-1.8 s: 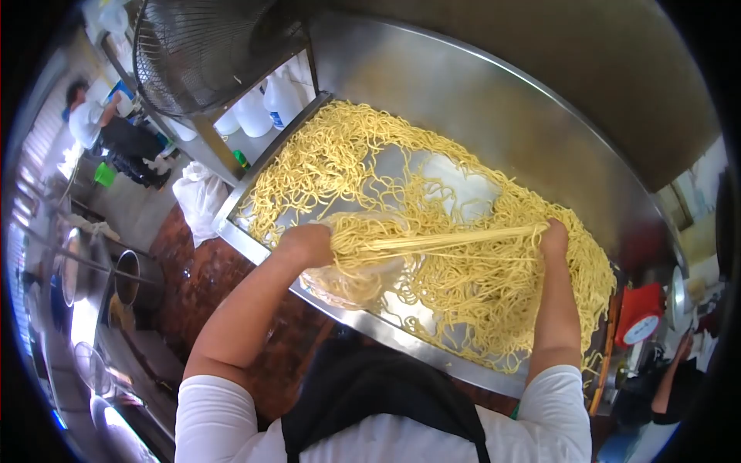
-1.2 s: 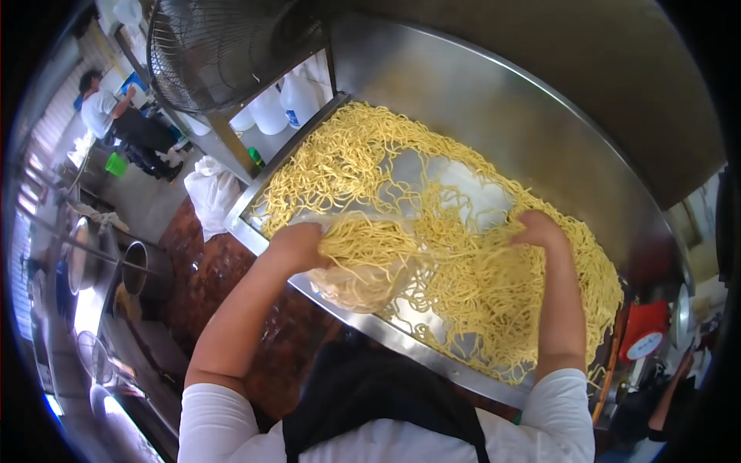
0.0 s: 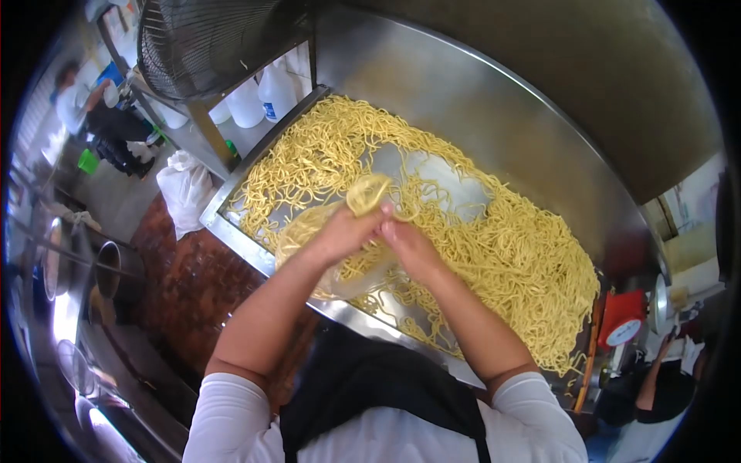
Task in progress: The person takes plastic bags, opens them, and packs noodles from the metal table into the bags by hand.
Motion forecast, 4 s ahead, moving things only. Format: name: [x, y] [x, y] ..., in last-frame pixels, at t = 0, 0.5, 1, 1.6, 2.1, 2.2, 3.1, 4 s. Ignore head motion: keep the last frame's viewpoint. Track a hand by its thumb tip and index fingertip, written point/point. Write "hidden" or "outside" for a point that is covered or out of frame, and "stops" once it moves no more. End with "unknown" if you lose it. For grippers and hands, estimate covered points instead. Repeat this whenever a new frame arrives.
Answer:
clear plastic bag of noodles: [336, 252] [333, 252] [318, 258] [311, 256] [339, 245] [345, 244] [364, 243] [361, 251]
left hand: [387, 205]/[390, 209] [295, 246]/[290, 240] [253, 210]/[271, 198] [358, 247]/[355, 234] [273, 226]/[286, 231] [284, 232]/[296, 234] [319, 220]/[324, 222] [321, 217]/[325, 220]
right hand: [382, 224]/[381, 236] [465, 219]/[476, 224] [383, 236]/[379, 220] [351, 235]/[349, 228] [548, 295]/[545, 305] [530, 269]/[536, 273] [538, 243]/[544, 240] [569, 336]/[570, 338]

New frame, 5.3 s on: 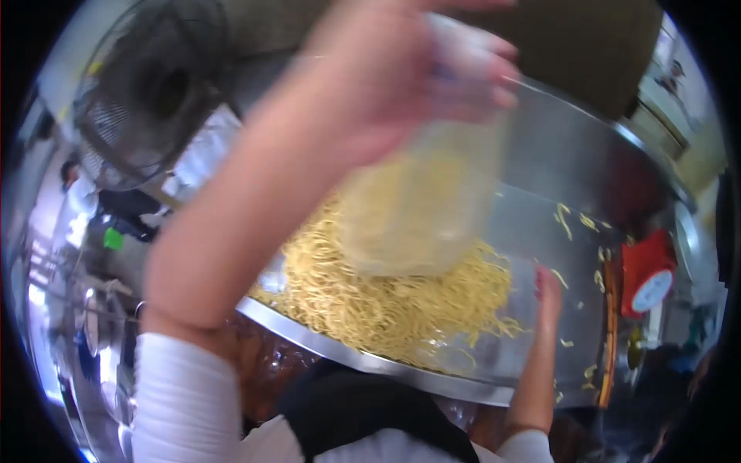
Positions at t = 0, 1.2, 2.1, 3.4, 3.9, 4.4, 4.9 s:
clear plastic bag of noodles: [419, 191] [518, 244] stops
left hand: outside/[497, 33] [254, 363]/[265, 361] outside unknown
right hand: [545, 271]/[542, 267] [338, 295]/[341, 281] [248, 415]/[241, 407] [294, 441]/[287, 434] [295, 461]/[289, 451] [294, 462]/[288, 454] outside

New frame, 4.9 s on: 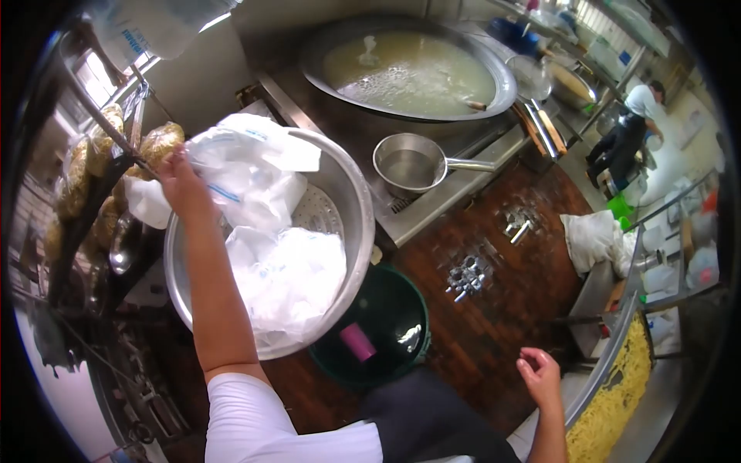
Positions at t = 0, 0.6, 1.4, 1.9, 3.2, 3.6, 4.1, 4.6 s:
clear plastic bag with blue print: [245, 156] [360, 338] [491, 310] [558, 340] [563, 348] [563, 345] [571, 348] [589, 349]
left hand: [177, 144]/[184, 149] [369, 294]/[364, 286] [346, 190]/[336, 168] [536, 378]/[541, 348] [534, 373]/[555, 345] [531, 369]/[535, 361] [534, 378]/[527, 374] [468, 386]/[460, 375]
right hand: [520, 361]/[524, 350] [385, 331]/[382, 298] [518, 315]/[507, 308] [572, 349]/[559, 343] [586, 352]/[570, 346] [587, 355]/[576, 347] [602, 360]/[594, 350] [617, 365]/[614, 350]

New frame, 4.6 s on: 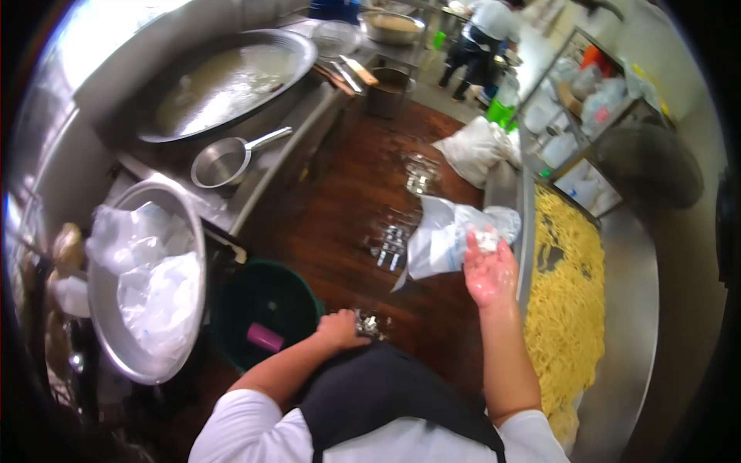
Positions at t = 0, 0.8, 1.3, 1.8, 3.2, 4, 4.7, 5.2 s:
clear plastic bag with blue print: [452, 237] [422, 247] [438, 253] [457, 256] [513, 213] [519, 213] [586, 268] [584, 285]
left hand: [361, 332]/[349, 324] [416, 290]/[418, 238] [411, 273]/[415, 268] [435, 251]/[447, 253] [520, 206]/[522, 213] [530, 199]/[529, 211] [600, 229]/[607, 261] [576, 267]/[577, 272]
right hand: [503, 238]/[486, 225] [474, 240]/[456, 233] [484, 241]/[469, 233] [469, 261]/[481, 245] [549, 213]/[548, 211] [560, 197]/[564, 198] [590, 252]/[602, 256] [614, 274]/[602, 276]

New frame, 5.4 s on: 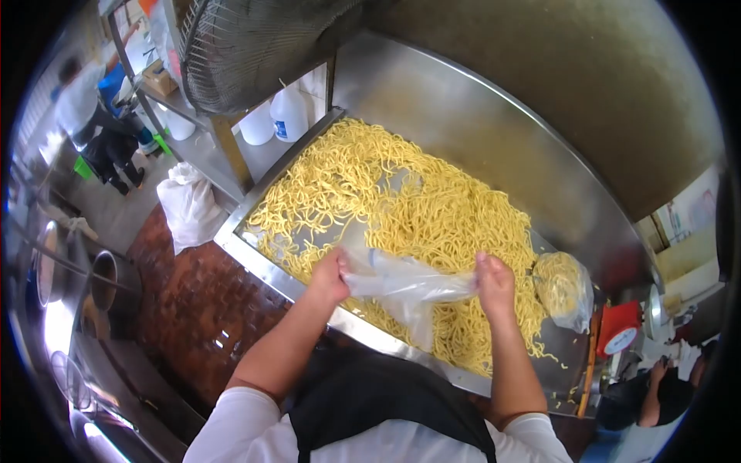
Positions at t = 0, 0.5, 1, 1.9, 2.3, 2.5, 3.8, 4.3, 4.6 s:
clear plastic bag with blue print: [408, 289] [454, 325] [500, 302] [451, 325] [490, 315] [480, 304] [364, 294] [397, 294] [400, 296]
bunch of yellow noodles: hidden hidden hidden [435, 204] [467, 153] [467, 148] [391, 263] [398, 266] [402, 276]
left hand: [344, 248]/[353, 249] [404, 305]/[400, 307] [454, 295]/[463, 298] [409, 314]/[422, 322] [425, 281]/[445, 290] [408, 254]/[423, 255] [364, 239]/[371, 231] [414, 217]/[418, 223] [446, 228]/[441, 211]
right hand: [492, 246]/[482, 270] [521, 272]/[517, 266] [539, 233]/[539, 223] [432, 200]/[435, 189] [478, 121]/[477, 118] [472, 132]/[476, 121] [379, 306]/[363, 290] [428, 267]/[431, 254] [325, 268]/[326, 247]

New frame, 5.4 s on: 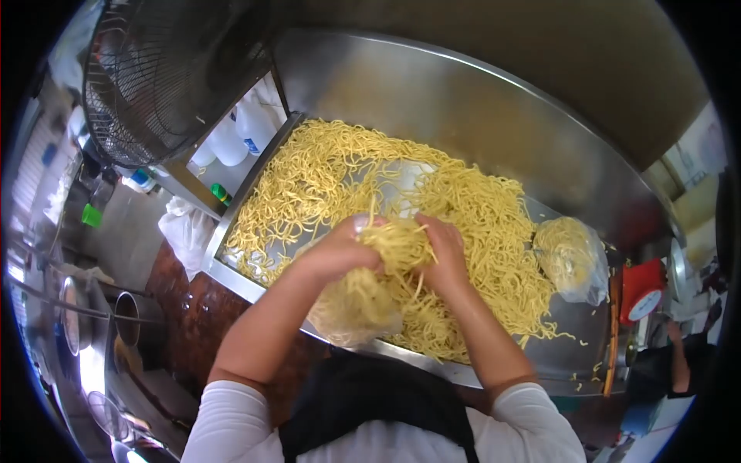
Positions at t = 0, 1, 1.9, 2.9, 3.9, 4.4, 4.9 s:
clear plastic bag with blue print: [353, 303] [316, 306] [328, 295] [322, 302] [312, 312] [314, 302] [278, 329]
bunch of yellow noodles: [380, 264] [316, 285] [322, 287] [326, 289] [315, 297] [309, 293] [273, 334]
left hand: [377, 261]/[389, 234] [285, 297]/[282, 280] [384, 259]/[386, 242] [307, 288]/[302, 274] [326, 242]/[335, 250] [267, 289]/[257, 283] [233, 252]/[272, 246]
right hand: [420, 245]/[424, 221] [360, 281]/[352, 260] [365, 295]/[362, 281] [448, 254]/[443, 235] [340, 247]/[344, 246] [420, 245]/[435, 243] [297, 298]/[293, 275]

